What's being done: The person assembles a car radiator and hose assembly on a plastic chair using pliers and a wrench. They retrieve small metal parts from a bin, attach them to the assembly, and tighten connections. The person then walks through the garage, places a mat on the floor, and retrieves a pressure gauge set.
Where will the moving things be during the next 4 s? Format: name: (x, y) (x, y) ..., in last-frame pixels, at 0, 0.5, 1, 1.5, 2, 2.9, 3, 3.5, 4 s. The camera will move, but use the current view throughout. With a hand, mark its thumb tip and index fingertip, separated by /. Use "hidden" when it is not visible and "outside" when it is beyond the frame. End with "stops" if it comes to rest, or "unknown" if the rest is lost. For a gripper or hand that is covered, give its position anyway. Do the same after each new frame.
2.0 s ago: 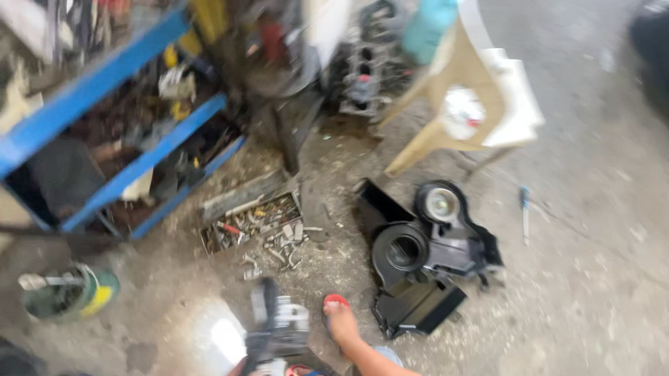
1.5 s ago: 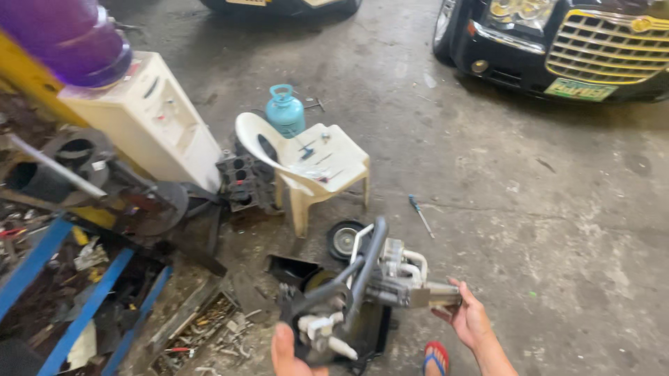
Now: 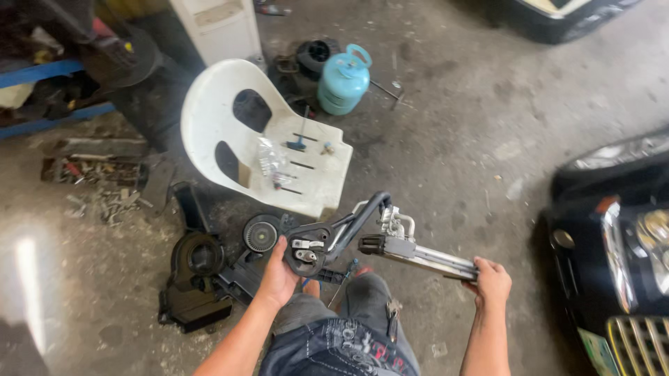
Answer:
metal radiator core with black hose assembly: (385, 242) (355, 150) (383, 112) (322, 150) (303, 157) hidden hidden hidden hidden
left hand: (281, 238)/(302, 235) (278, 200)/(283, 199) (314, 148)/(315, 151) (267, 209)/(279, 197) (269, 214)/(279, 212) (592, 45)/(579, 44) (615, 52)/(602, 51) outside outside
right hand: (477, 258)/(477, 260) (419, 116)/(420, 118) (447, 85)/(447, 87) (368, 99)/(372, 99) (333, 109)/(335, 104) (631, 72)/(627, 72) (654, 71)/(649, 71) outside outside

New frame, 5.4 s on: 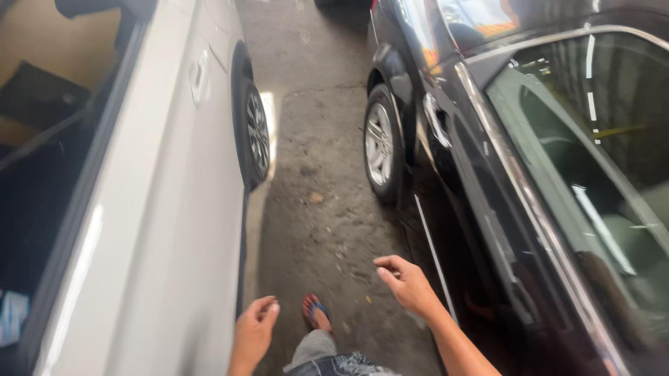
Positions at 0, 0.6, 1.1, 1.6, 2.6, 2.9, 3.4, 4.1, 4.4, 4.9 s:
left hand: (275, 303)/(272, 295) (299, 46)/(306, 46) outside outside outside outside outside outside outside outside
right hand: (381, 271)/(377, 263) (345, 64)/(338, 75) outside outside outside outside outside outside outside outside

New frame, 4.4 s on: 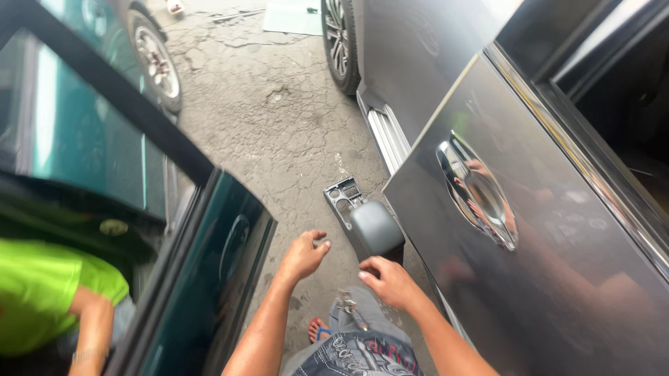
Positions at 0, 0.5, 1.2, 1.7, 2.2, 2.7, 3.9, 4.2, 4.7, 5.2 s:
left hand: (326, 245)/(322, 234) (263, 78)/(261, 81) outside/(243, 6) outside outside outside outside outside outside outside
right hand: (363, 276)/(365, 268) (278, 60)/(278, 63) outside outside outside outside outside (305, 11)/(307, 18) (292, 18)/(297, 24) outside/(315, 0)

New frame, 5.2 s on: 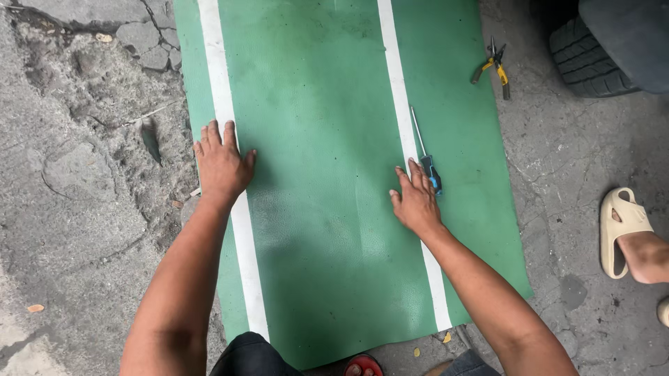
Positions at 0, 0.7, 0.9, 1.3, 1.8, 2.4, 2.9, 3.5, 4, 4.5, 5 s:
small metal bolts: hidden outside outside outside outside (470, 2) (460, 15) (456, 30) (377, 107) (343, 128) (317, 265)
left hand: (253, 150)/(226, 118) (263, 143)/(247, 120) (256, 140)/(243, 121) (254, 148)/(242, 132) (256, 150)/(242, 135) (262, 159)/(247, 140) (253, 143)/(241, 127) (254, 143)/(241, 126) (256, 145)/(242, 128) (272, 154)/(244, 120) (313, 263)/(308, 257)
right hand: (394, 192)/(401, 167) (374, 72)/(402, 55) (385, 39)/(410, 23) (476, 5)/outside outside outside (450, 31)/(457, 33) (450, 37)/(460, 31) (382, 109)/(381, 102) (343, 129)/(344, 122) (314, 266)/(307, 264)

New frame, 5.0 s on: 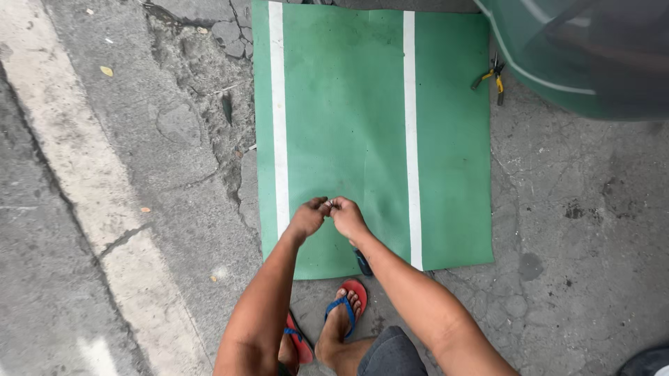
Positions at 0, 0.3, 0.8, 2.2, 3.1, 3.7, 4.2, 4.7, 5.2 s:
small metal bolts: (330, 204) (376, 284) outside outside outside outside outside outside outside
left hand: (328, 202)/(324, 200) (354, 277)/(381, 284) (598, 341)/(597, 361) outside outside outside outside outside outside
right hand: (328, 205)/(324, 204) (369, 277)/(364, 272) outside outside outside outside outside outside outside

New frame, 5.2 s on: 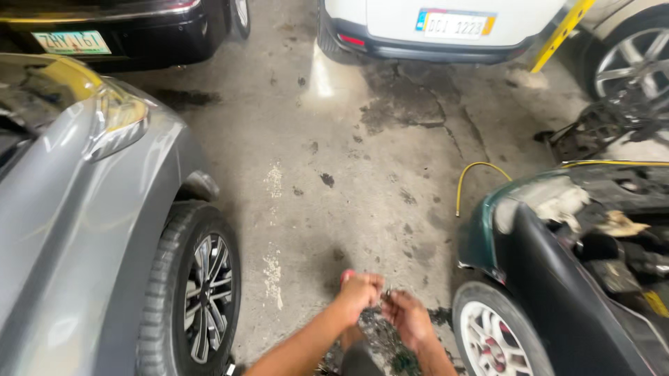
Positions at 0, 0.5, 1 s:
small metal bolts: (386, 295) (309, 97) outside
left hand: (376, 293)/(385, 279) (297, 105)/(293, 100) outside
right hand: (396, 293)/(389, 293) (313, 96)/(309, 99) outside

